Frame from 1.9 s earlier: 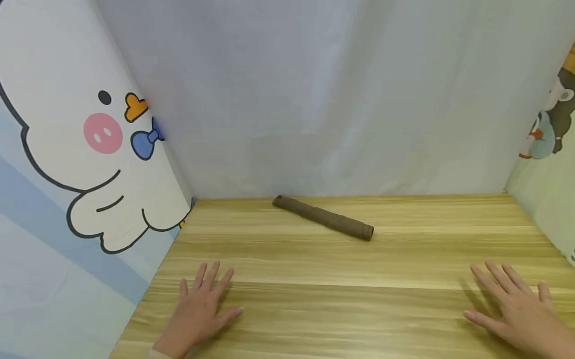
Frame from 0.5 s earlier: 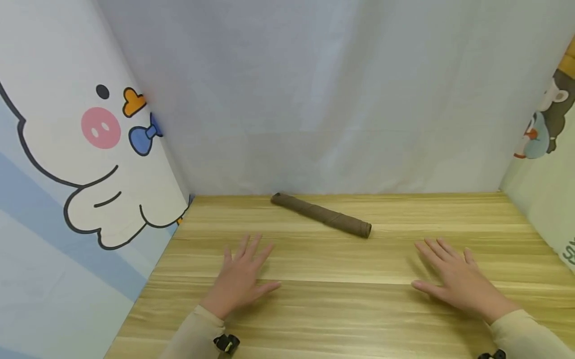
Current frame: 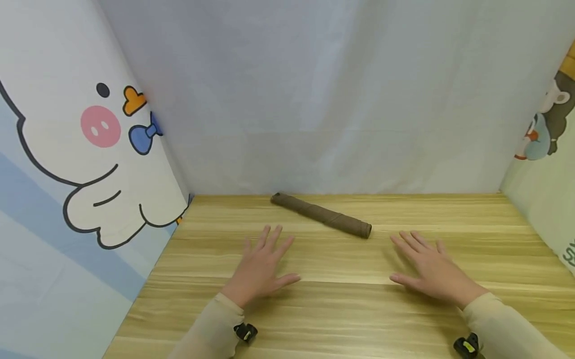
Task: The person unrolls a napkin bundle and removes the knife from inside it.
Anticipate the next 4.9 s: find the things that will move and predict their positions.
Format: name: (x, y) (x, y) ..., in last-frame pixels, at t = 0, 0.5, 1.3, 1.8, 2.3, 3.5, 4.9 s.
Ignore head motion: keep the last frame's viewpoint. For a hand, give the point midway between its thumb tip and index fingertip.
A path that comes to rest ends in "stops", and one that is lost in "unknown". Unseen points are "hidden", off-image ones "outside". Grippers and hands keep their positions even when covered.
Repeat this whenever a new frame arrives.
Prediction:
brown rolled napkin bundle: (322, 214) (322, 214) (322, 214) (322, 216) (321, 215) (322, 219) (325, 237)
left hand: (293, 251) (309, 243) (324, 229) (325, 224) (328, 223) (329, 228) (329, 249)
right hand: (380, 250) (364, 243) (350, 231) (347, 226) (345, 223) (345, 234) (343, 266)

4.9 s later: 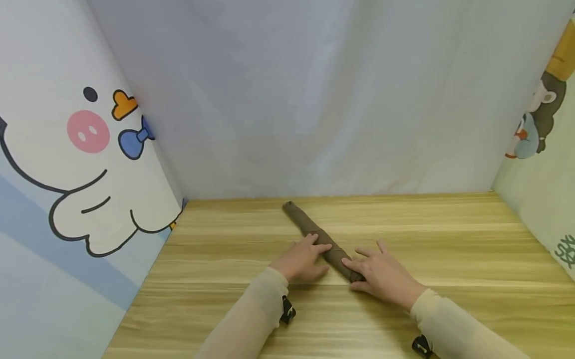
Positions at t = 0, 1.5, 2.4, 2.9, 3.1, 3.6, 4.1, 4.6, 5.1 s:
brown rolled napkin bundle: (321, 239) (320, 244) (321, 246) (327, 254) (329, 256) (335, 262) (337, 262) (337, 263) (344, 267)
right hand: (339, 269) (339, 264) (338, 268) (339, 280) (340, 286) (342, 297) (349, 290) (346, 289) (351, 296)

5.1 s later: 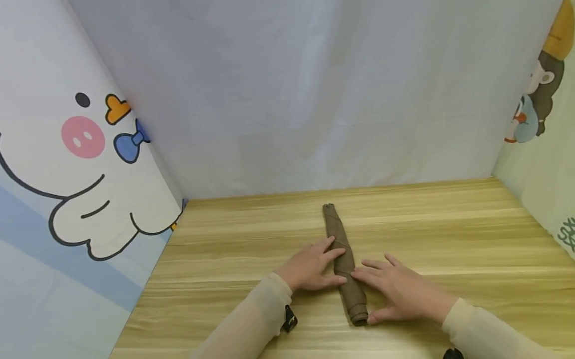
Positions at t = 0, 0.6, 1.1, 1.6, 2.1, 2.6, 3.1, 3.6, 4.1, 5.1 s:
brown rolled napkin bundle: (344, 260) (349, 268) stops
right hand: (352, 289) (356, 294) (358, 280) (352, 280) (352, 284) (352, 286) (352, 284) (351, 280) (352, 282) (353, 277)

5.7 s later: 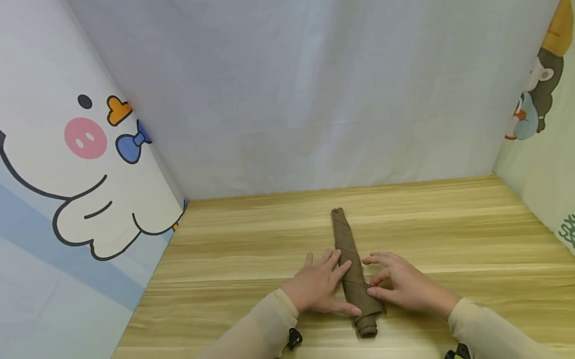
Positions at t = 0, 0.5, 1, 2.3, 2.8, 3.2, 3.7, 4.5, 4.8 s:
brown rolled napkin bundle: (353, 270) (353, 270) (353, 271) (352, 273) (351, 274) (350, 274) (346, 272) (322, 270) (315, 271)
right hand: (360, 286) (360, 285) (359, 281) (342, 274) unknown

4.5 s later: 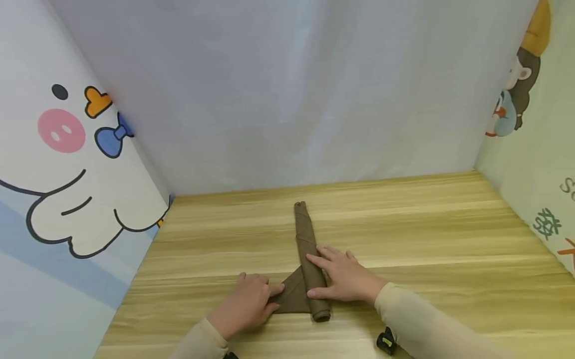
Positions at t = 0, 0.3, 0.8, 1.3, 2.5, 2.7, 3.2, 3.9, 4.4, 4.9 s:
brown rolled napkin bundle: (309, 264) (303, 265) (296, 267) (296, 267) (295, 267) (296, 267) (303, 266) stops
left hand: (280, 290) (274, 292) (267, 295) (269, 288) (269, 289) unknown

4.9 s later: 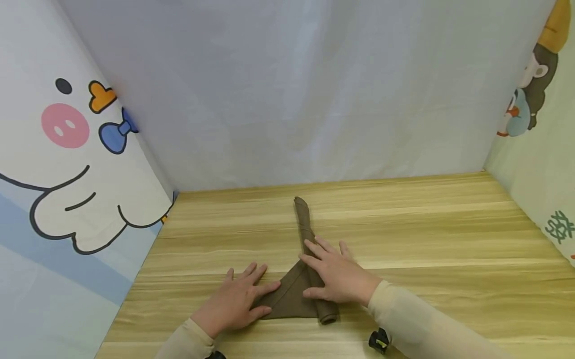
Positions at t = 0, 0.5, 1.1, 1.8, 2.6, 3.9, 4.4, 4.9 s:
right hand: (297, 268) (298, 273) (303, 272) (309, 269) (317, 266) (305, 265) (308, 264) (312, 262)

